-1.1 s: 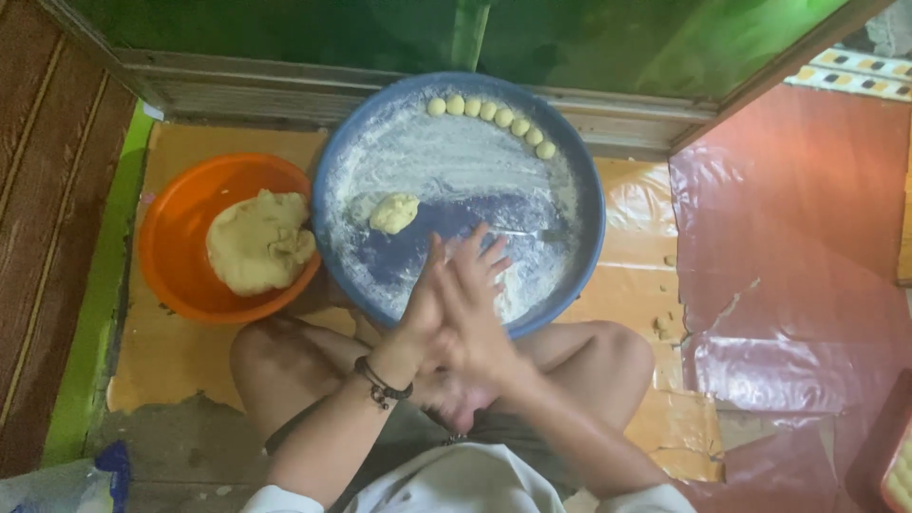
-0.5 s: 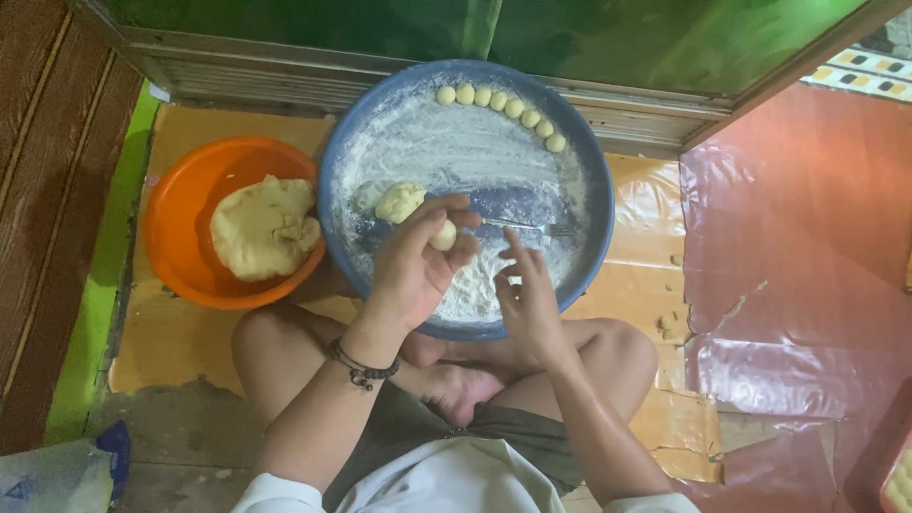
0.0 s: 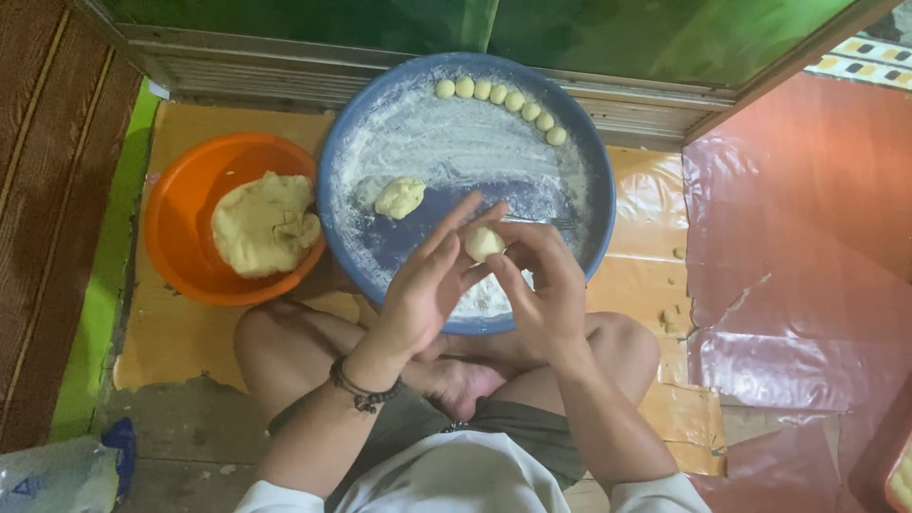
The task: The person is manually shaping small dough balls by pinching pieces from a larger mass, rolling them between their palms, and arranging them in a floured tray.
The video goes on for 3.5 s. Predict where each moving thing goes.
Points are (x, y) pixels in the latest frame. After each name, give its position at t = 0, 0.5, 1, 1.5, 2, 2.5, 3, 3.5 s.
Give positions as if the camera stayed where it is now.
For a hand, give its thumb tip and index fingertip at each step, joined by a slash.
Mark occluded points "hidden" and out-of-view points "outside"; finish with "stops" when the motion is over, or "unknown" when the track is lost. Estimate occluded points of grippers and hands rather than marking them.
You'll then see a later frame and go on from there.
small dough ball: (483, 244) (492, 262) (485, 268) (485, 265) (486, 264) (484, 267) (477, 258) (477, 266)
left hand: (448, 236)/(478, 195) (503, 294)/(498, 237) (486, 291)/(483, 241) (484, 288)/(485, 241) (485, 287)/(486, 247) (486, 284)/(486, 246) (465, 270)/(473, 234) (465, 279)/(481, 243)
right hand: (492, 254)/(498, 223) (511, 275)/(520, 254) (510, 274)/(506, 253) (512, 261)/(507, 254) (506, 269)/(503, 257) (508, 256)/(502, 252) (515, 261)/(513, 250) (500, 277)/(501, 267)

